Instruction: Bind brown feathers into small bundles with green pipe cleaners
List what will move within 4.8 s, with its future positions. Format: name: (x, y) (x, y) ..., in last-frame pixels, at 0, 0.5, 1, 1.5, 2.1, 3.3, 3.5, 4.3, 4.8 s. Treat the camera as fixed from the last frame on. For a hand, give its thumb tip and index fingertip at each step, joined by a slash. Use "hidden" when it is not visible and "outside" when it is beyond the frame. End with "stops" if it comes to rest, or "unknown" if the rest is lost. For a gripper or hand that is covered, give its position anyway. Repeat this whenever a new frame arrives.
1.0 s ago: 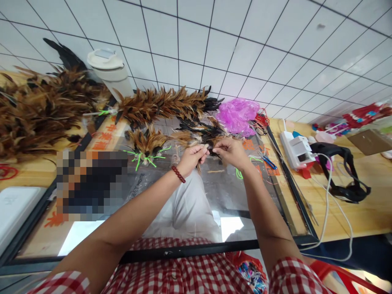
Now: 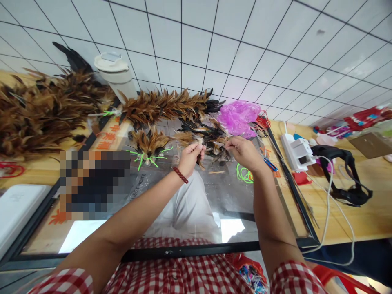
small bundle of brown feathers: (200, 155) (206, 160) (204, 158) (207, 158) (199, 153) (207, 161) (207, 161) (205, 159) (202, 156)
left hand: (205, 144)/(205, 150) (215, 152)/(213, 159) (210, 147)/(209, 154) (213, 150)/(212, 157) (202, 142)/(202, 149) (217, 154)/(216, 158) (214, 151)/(213, 157) (213, 151)/(212, 158) (208, 146)/(207, 153)
right hand: (230, 147)/(225, 150) (214, 150)/(211, 150) (216, 143)/(216, 144) (211, 146)/(211, 149) (213, 159)/(211, 160) (211, 150)/(212, 153) (213, 148)/(212, 150) (218, 156)/(215, 158) (213, 156)/(211, 156)

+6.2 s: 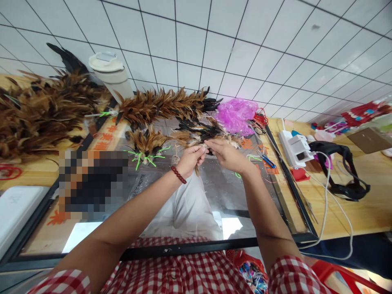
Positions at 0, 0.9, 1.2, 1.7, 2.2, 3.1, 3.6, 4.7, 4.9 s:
small bundle of brown feathers: (200, 158) (194, 153) (200, 155) (202, 155) (203, 157) (205, 163) (190, 148) (200, 154) (207, 157)
left hand: (209, 147)/(208, 152) (196, 139)/(196, 146) (206, 145)/(205, 151) (208, 145)/(207, 153) (210, 147)/(209, 154) (214, 150)/(213, 158) (192, 133)/(193, 142) (207, 147)/(206, 154) (215, 155)/(212, 162)
right hand: (214, 151)/(202, 143) (223, 153)/(222, 156) (216, 154)/(212, 156) (216, 149)/(215, 147) (216, 149)/(213, 151) (210, 149)/(211, 151) (213, 154)/(207, 152) (233, 145)/(230, 144) (227, 150)/(227, 150)

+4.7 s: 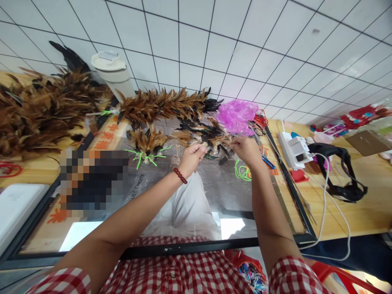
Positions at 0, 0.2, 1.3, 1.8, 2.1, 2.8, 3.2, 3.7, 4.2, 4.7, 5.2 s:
small bundle of brown feathers: (201, 154) (208, 157) (204, 158) (196, 154) (195, 153) (200, 159) (203, 159) (202, 161) (205, 161) (216, 156) (218, 158)
blue thread snips: (268, 163) (268, 163) (268, 163) (268, 163) (268, 163) (268, 163) (268, 163) (268, 163) (268, 161) (260, 169) (258, 172)
left hand: (208, 147)/(207, 154) (216, 155)/(213, 162) (212, 152)/(210, 159) (200, 143)/(200, 149) (198, 142)/(197, 148) (209, 147)/(207, 153) (213, 151)/(211, 157) (212, 151)/(209, 157) (215, 155)/(212, 161) (227, 149)/(223, 156) (228, 151)/(225, 158)
right hand: (233, 145)/(230, 145) (227, 151)/(227, 150) (225, 156)/(222, 157) (225, 158)/(222, 159) (217, 164)/(216, 166) (218, 156)/(211, 160) (215, 147)/(210, 140) (224, 145)/(222, 143) (266, 163)/(266, 162) (261, 163)/(262, 164) (257, 165)/(258, 171)

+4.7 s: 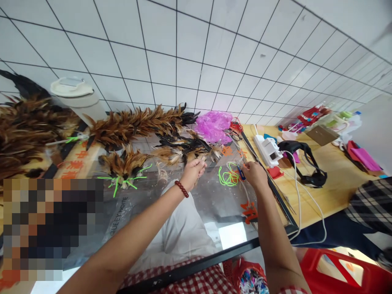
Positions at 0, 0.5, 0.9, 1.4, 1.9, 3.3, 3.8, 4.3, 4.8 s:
small bundle of brown feathers: (199, 169) (201, 171) (201, 171) (198, 169) (195, 167) (201, 170) (197, 166) (183, 181) (184, 187)
blue thread snips: (242, 173) (241, 176) (240, 176) (226, 176) (224, 177) (216, 169) (217, 167) (193, 205) (193, 205)
left hand: (207, 161)/(205, 167) (209, 163)/(207, 170) (208, 163)/(208, 170) (204, 160)/(203, 166) (200, 157)/(200, 164) (209, 163)/(206, 170) (203, 159)/(202, 166) (191, 170)/(190, 179) (194, 180)/(193, 188)
right hand: (242, 167)/(243, 168) (240, 170)/(241, 176) (238, 170)/(240, 174) (232, 161)/(231, 156) (226, 179)/(224, 176) (214, 165)/(214, 173) (216, 168)/(216, 173) (195, 184)/(193, 175) (193, 178)/(192, 179)

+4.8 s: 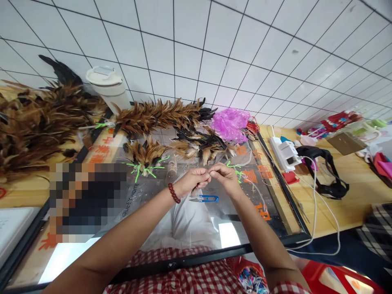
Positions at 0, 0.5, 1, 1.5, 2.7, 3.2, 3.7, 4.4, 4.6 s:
small bundle of brown feathers: (201, 180) (203, 178) (197, 175) (205, 177) (197, 172) (185, 165) stops
coiled green cord: (236, 173) (236, 173) (230, 170) (230, 173) (217, 181) (236, 181) stops
left hand: (212, 175)/(209, 182) (211, 172)/(209, 180) (204, 165)/(201, 170) (214, 170)/(213, 178) (204, 167)/(202, 175) (191, 154)/(190, 161) (188, 153)/(189, 159) (189, 157)/(192, 161) (189, 156)/(189, 163)
right hand: (210, 173)/(208, 174) (224, 166)/(221, 168) (234, 166)/(231, 166) (235, 170)/(229, 170) (224, 177)/(222, 181) (212, 163)/(206, 164) (206, 154)/(206, 156) (191, 159)/(191, 159) (193, 157)/(192, 158)

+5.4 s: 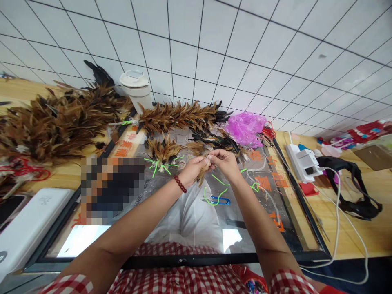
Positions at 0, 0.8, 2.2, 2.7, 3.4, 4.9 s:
short green cord piece: (218, 180) (218, 180) (218, 180) (218, 180) (218, 180) (219, 158)
left hand: (212, 160)/(211, 165) (213, 162)/(209, 167) (203, 154)/(202, 159) (204, 154)/(204, 156) (209, 156)/(208, 160) (212, 158)/(210, 164)
right hand: (208, 156)/(208, 156) (208, 157)/(204, 155) (216, 162)/(212, 164) (205, 154)/(206, 161) (210, 157)/(211, 158) (230, 147)/(232, 147)

